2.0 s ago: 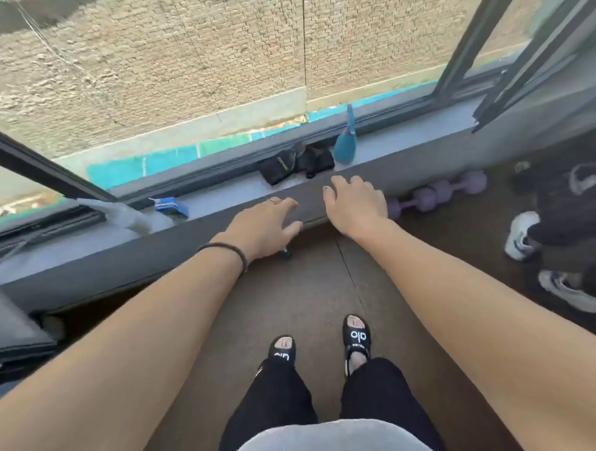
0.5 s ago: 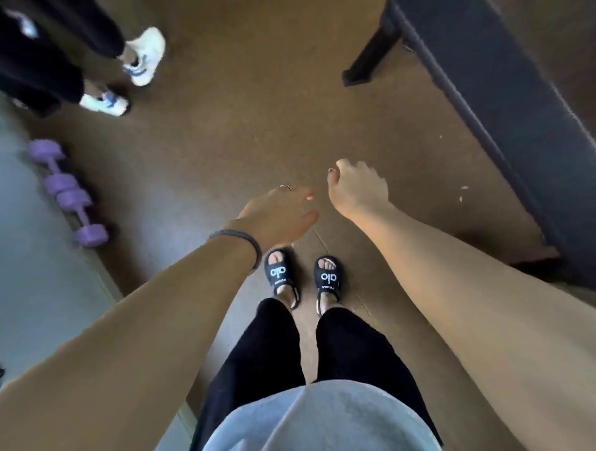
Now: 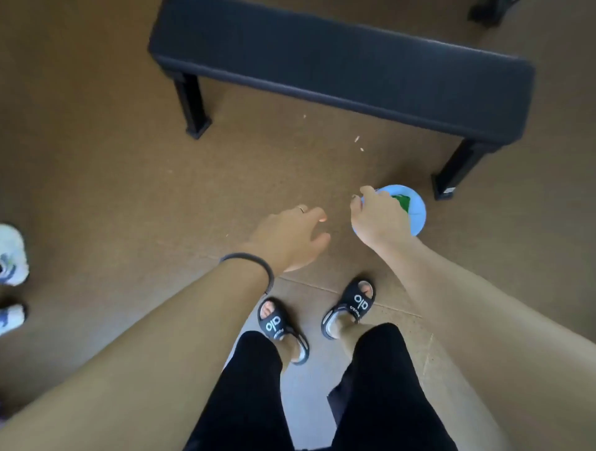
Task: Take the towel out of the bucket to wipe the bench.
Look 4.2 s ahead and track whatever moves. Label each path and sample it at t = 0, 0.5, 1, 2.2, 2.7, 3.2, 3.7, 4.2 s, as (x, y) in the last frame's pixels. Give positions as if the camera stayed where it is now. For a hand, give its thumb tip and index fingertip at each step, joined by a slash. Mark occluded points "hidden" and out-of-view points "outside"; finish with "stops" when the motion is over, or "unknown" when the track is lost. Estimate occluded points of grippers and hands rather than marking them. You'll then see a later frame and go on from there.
green towel: (399, 204) (399, 204) (392, 210) (453, 105) (467, 85) (453, 87) (475, 102) (463, 109)
left hand: (328, 231)/(325, 215) (391, 197)/(392, 185) (399, 178)/(404, 168) (415, 105)/(416, 96) stops
right hand: (360, 197)/(363, 199) (412, 201)/(416, 202) (390, 199)/(406, 197) (446, 99)/(457, 95) (449, 87)/(463, 73) (434, 89)/(448, 75) (455, 105)/(467, 93) (450, 111)/(462, 100)

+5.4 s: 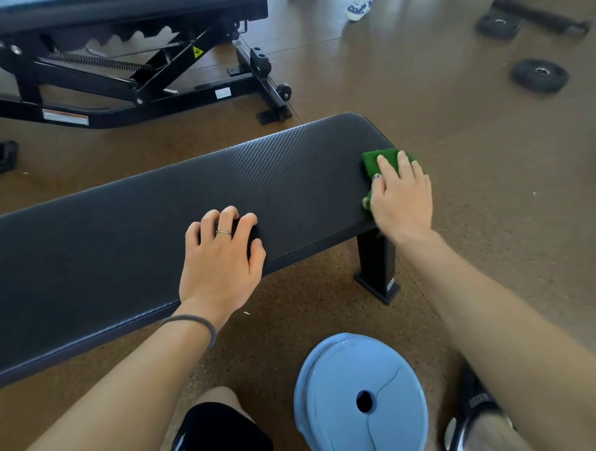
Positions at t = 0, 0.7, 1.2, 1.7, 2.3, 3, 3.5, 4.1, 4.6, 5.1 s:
green towel: (386, 175) (315, 212) (282, 191) (350, 127) (369, 147) (369, 145) (313, 195) (277, 211) (250, 219) (242, 213)
left hand: (252, 240)/(243, 225) (251, 240)/(243, 224) (251, 238)/(242, 222) (250, 238)/(238, 225) (249, 240)/(236, 226) (248, 240)/(234, 225) (250, 238)/(241, 223) (111, 273)/(109, 256) (113, 279)/(109, 257) (110, 278)/(109, 256)
right hand: (384, 175)/(388, 158) (300, 223)/(297, 197) (268, 197)/(260, 173) (336, 136)/(336, 119) (359, 155)/(357, 135) (363, 142)/(367, 123) (308, 191)/(303, 166) (258, 216)/(270, 193) (239, 213)/(252, 190) (220, 212)/(234, 190)

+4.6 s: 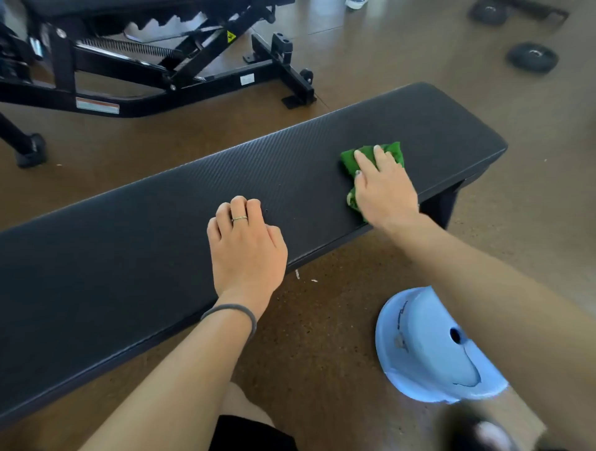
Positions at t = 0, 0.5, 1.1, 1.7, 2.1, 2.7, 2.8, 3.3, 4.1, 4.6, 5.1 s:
green towel: (372, 172) (364, 168) (300, 130) (353, 117) (367, 128) (363, 170) (301, 205) (265, 225) (219, 237) (266, 147) (224, 202)
left hand: (263, 230)/(251, 213) (260, 230)/(251, 212) (259, 223)/(249, 210) (260, 224)/(250, 211) (260, 224)/(251, 211) (263, 224)/(252, 212) (260, 224)/(252, 211) (163, 270)/(154, 258) (161, 271)/(155, 257) (157, 270)/(152, 257) (157, 274)/(153, 259)
right hand: (367, 165)/(368, 147) (350, 165)/(349, 149) (277, 149)/(279, 120) (321, 136)/(330, 108) (351, 133)/(353, 117) (325, 196)/(329, 168) (287, 225)/(282, 194) (244, 256)/(243, 218) (211, 258)/(196, 228) (249, 153)/(255, 137) (222, 215)/(204, 190)

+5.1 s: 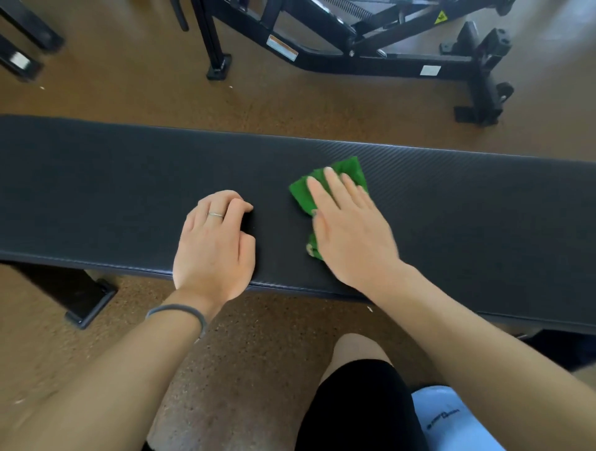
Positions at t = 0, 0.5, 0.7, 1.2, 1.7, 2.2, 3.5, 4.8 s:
green towel: (329, 197) (297, 233) (284, 226) (221, 219) (294, 227) (281, 231) (313, 155) (82, 219)
left hand: (237, 230)/(243, 213) (235, 231)/(244, 215) (158, 211)/(164, 203) (151, 218)/(158, 204) (144, 220)/(156, 204) (114, 213)/(126, 198) (97, 209)/(117, 195) (29, 200)/(46, 186)
right hand: (319, 209)/(318, 176) (275, 248)/(286, 209) (265, 228)/(275, 195) (204, 212)/(217, 181) (256, 237)/(288, 209) (264, 232)/(286, 208) (283, 155)/(315, 134) (59, 237)/(75, 199)

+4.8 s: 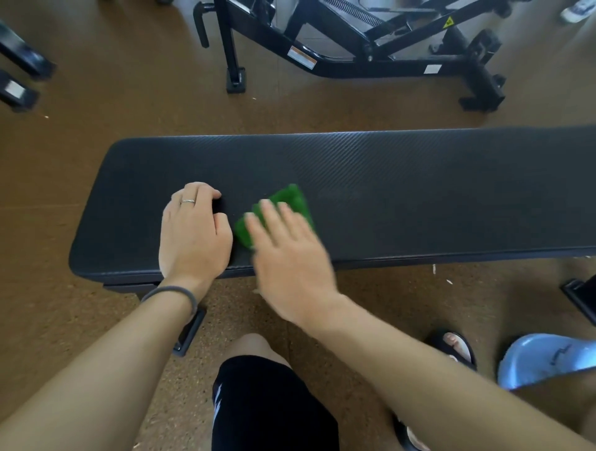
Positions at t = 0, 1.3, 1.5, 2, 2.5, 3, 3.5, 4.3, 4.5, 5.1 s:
green towel: (275, 225) (283, 158) (374, 151) (289, 149) (278, 176) (230, 202) (200, 211) (252, 158) (215, 152) (155, 150)
left hand: (209, 215)/(215, 201) (204, 213)/(213, 202) (206, 214)/(214, 204) (201, 216)/(210, 210) (205, 210)/(212, 206) (117, 219)/(114, 203) (116, 221)/(113, 203) (106, 226)/(110, 203) (106, 227)/(110, 204) (104, 221)/(110, 199)
right hand: (260, 245)/(260, 208) (275, 166)/(278, 136) (364, 145)/(373, 132) (281, 149)/(287, 127) (263, 171)/(260, 147) (213, 201)/(208, 173) (186, 210)/(175, 184) (242, 156)/(238, 137) (201, 131)/(209, 134) (137, 145)/(145, 127)

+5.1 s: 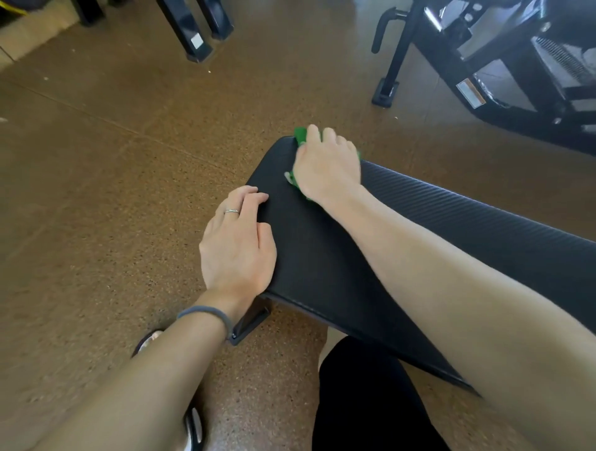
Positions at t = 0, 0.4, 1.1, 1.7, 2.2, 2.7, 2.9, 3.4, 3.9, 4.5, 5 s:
green towel: (315, 158) (260, 247) (231, 240) (232, 242) (243, 214) (352, 178) (300, 150) (260, 197) (303, 179) (240, 206) (130, 35)
left hand: (255, 222)/(265, 198) (218, 234)/(252, 238) (196, 233)/(236, 237) (191, 229)/(236, 233) (203, 220)/(249, 227) (216, 217)/(241, 239) (216, 216)/(243, 243) (214, 214)/(236, 240) (221, 213)/(238, 246) (175, 151)/(179, 153) outside
right hand: (304, 149)/(315, 131) (255, 276)/(238, 237) (237, 277)/(206, 249) (251, 284)/(222, 257) (222, 191)/(241, 203) (342, 164)/(353, 150) (285, 165)/(304, 138) (253, 220)/(251, 186) (280, 208)/(295, 163) (233, 203)/(259, 171) (121, 53)/(154, 39)

